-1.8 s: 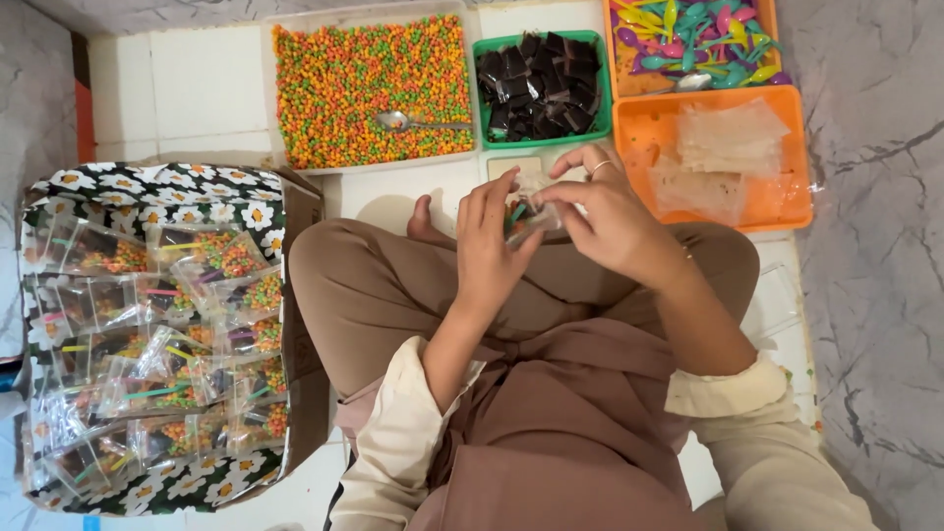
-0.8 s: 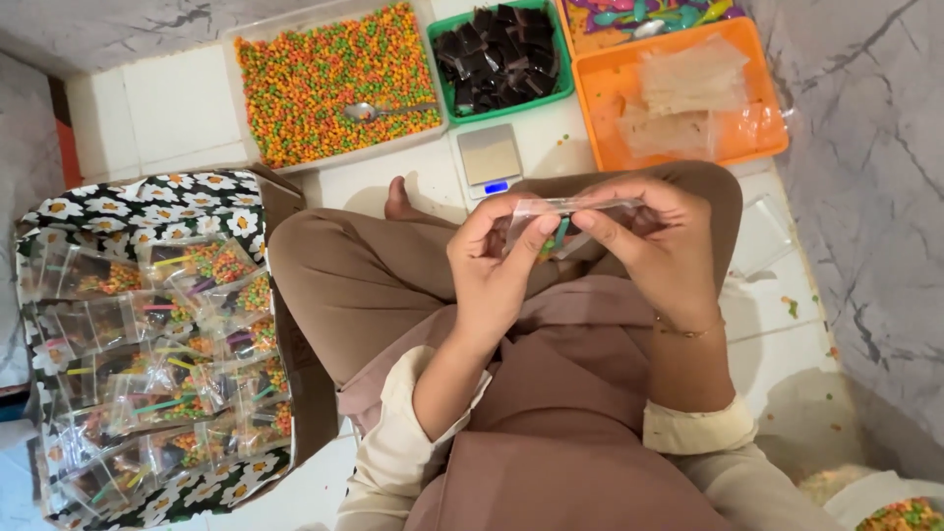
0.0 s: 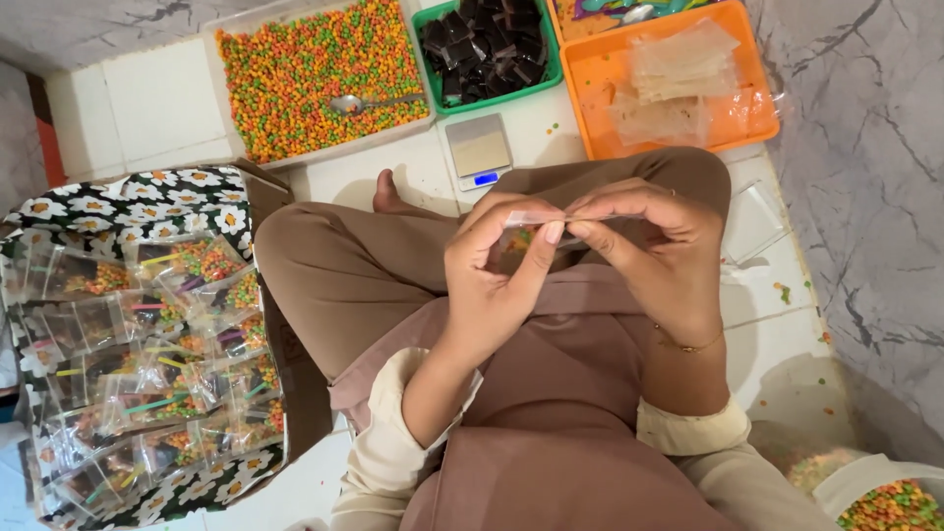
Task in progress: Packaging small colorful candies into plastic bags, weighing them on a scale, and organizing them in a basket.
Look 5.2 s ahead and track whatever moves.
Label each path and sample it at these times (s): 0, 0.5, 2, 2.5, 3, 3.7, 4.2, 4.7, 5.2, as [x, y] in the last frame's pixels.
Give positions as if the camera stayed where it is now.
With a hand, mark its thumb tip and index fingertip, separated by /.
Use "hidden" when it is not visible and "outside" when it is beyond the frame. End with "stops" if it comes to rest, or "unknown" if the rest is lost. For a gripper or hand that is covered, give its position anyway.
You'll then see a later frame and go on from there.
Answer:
clear candy bag with teal spoon: [549, 236] [544, 242] [565, 273] [558, 264] [503, 249] [266, 245] [33, 235] [75, 244] [94, 232]
left hand: [559, 223]/[563, 213] [545, 229]/[549, 220] [553, 241]/[559, 233] [518, 234]/[527, 220] [397, 260]/[397, 246] [112, 288]/[97, 276] outside outside outside
right hand: [569, 228]/[582, 220] [583, 225]/[584, 212] [565, 237]/[570, 219] [558, 234]/[569, 220] [468, 233]/[473, 214] [327, 237]/[276, 154] [403, 191]/[387, 148] [396, 191]/[384, 159] [441, 181]/[433, 150]

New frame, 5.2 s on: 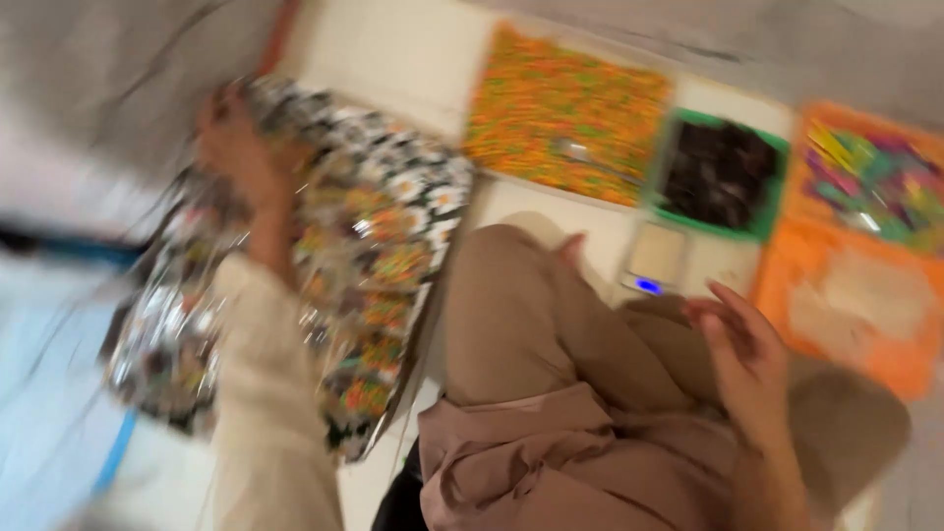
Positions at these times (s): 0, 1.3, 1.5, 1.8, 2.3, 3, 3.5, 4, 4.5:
small clear zip bag: hidden outside outside [906, 289] [871, 314] outside [936, 269] [910, 204] [893, 204]
left hand: [235, 92]/[232, 90] [844, 293]/[862, 272] [919, 329]/[920, 305] [870, 306]/[873, 298] [889, 335]/[886, 332] [911, 300]/[904, 304] [925, 328]/outside [914, 243]/[941, 168] [892, 238]/[920, 172]
right hand: [707, 325]/[712, 289] outside [938, 315]/outside [896, 328]/[938, 307] [870, 350]/[863, 331] [943, 304]/outside [929, 287]/outside [908, 167]/[913, 155] [915, 180]/[911, 184]

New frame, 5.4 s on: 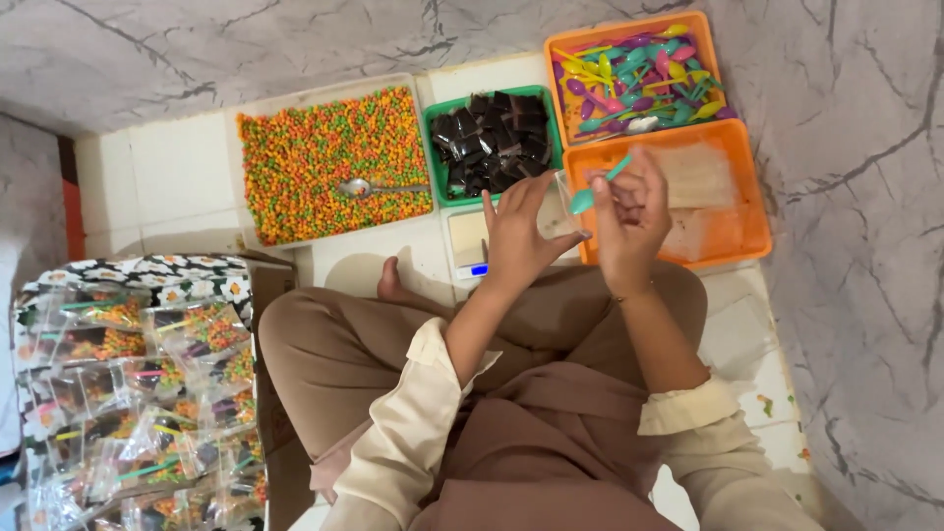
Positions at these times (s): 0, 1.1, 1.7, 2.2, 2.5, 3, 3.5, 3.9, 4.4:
small clear zip bag: [558, 211] [247, 177] [230, 169] [243, 169] [258, 160] [233, 161] [236, 175] [255, 169] [246, 162]
metal spoon: [376, 187] [363, 183] [323, 178] [304, 119] [255, 111] [268, 105] [310, 160] [264, 109] [309, 137]
teal plastic spoon: [597, 186] [250, 188] [231, 181] [245, 179] [241, 175] [234, 169] [232, 184] hidden hidden
left hand: [580, 239]/[554, 174] [292, 191]/[219, 151] [269, 182]/[211, 147] [273, 185]/[218, 148] [288, 174]/[236, 142] [264, 166]/[219, 150] [260, 184]/[227, 171] [272, 178]/[243, 165] [266, 160]/[236, 156]
right hand: [598, 186]/[641, 149] [404, 181]/[410, 180] [337, 167]/[337, 177] [347, 93]/[345, 104] [281, 87]/[279, 91] [291, 97]/[291, 96] [341, 139]/[342, 148] [289, 73]/[295, 89] [331, 124]/[329, 129]

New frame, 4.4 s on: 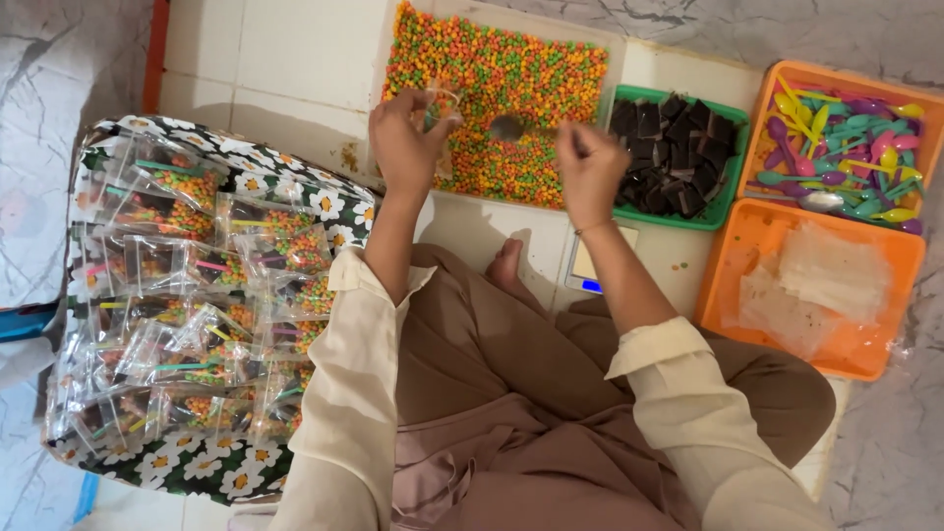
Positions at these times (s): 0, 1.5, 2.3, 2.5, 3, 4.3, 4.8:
small clear zip bag: [437, 115] [460, 125] [575, 267] [580, 273] [485, 211] [430, 124] [447, 114]
metal spoon: [531, 130] [556, 155] [551, 242] [551, 242] [551, 242] [532, 111] [540, 104]
left hand: [459, 121]/[430, 104] [479, 131]/[455, 121] [596, 270]/[566, 236] [582, 286]/[572, 254] [521, 214]/[472, 170] [440, 145]/[420, 92] [469, 128]/[446, 87]
right hand: [563, 127]/[556, 130] [603, 158]/[592, 163] [592, 272]/[590, 267] [618, 270]/[606, 264] [590, 211]/[573, 196] [576, 102]/[569, 107] [577, 119]/[572, 118]

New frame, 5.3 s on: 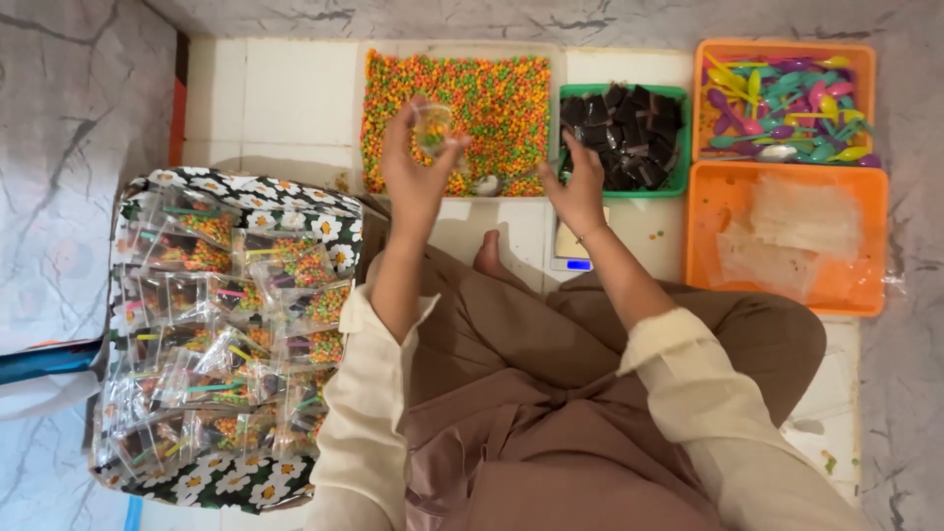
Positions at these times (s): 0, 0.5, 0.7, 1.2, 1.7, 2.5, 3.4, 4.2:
small clear zip bag: [434, 130] [565, 206] [590, 218] stops
teal plastic spoon: hidden [571, 218] [596, 227] stops
left hand: [462, 140]/[421, 95] [526, 221]/[525, 197] [557, 232]/[564, 220] [488, 266]/[468, 232] [484, 260]/[467, 229] [487, 275]/[473, 246] [493, 274]/[482, 246] [496, 264]/[487, 235]
right hand: [542, 167]/[566, 134] [615, 234]/[617, 227] [641, 241]/[644, 229] [630, 234]/[640, 227] [625, 228]/[648, 214] [787, 290]/[786, 280] [656, 302]/[657, 289] [616, 281]/[623, 284]

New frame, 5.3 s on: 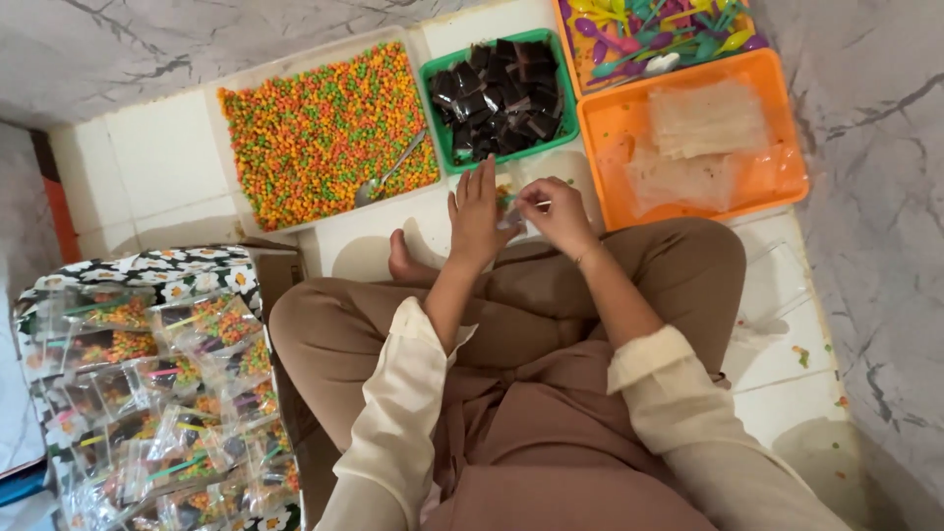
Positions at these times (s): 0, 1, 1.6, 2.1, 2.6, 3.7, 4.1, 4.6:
small clear zip bag: [507, 204] [455, 203] [459, 209] [484, 243] [500, 311] [495, 314] [492, 321] [486, 337]
teal plastic spoon: hidden hidden hidden hidden [508, 320] [503, 311] [501, 314] [490, 329]
dark chocolate sachet: hidden [508, 118] [447, 228] [468, 258] [490, 323] [475, 319] [470, 324] hidden
left hand: [518, 231]/[492, 158] [470, 211]/[422, 173] [468, 227]/[422, 183] [488, 270]/[456, 216] [497, 317]/[480, 303] [472, 307]/[476, 304] [465, 312]/[466, 308] [412, 352]/[410, 348]
right hand: [520, 205]/[523, 199] [506, 118]/[510, 115] [490, 128]/[490, 118] [477, 246]/[474, 246] [509, 308]/[493, 309] [495, 304]/[495, 300] [487, 307]/[489, 302] [463, 331]/[460, 322]

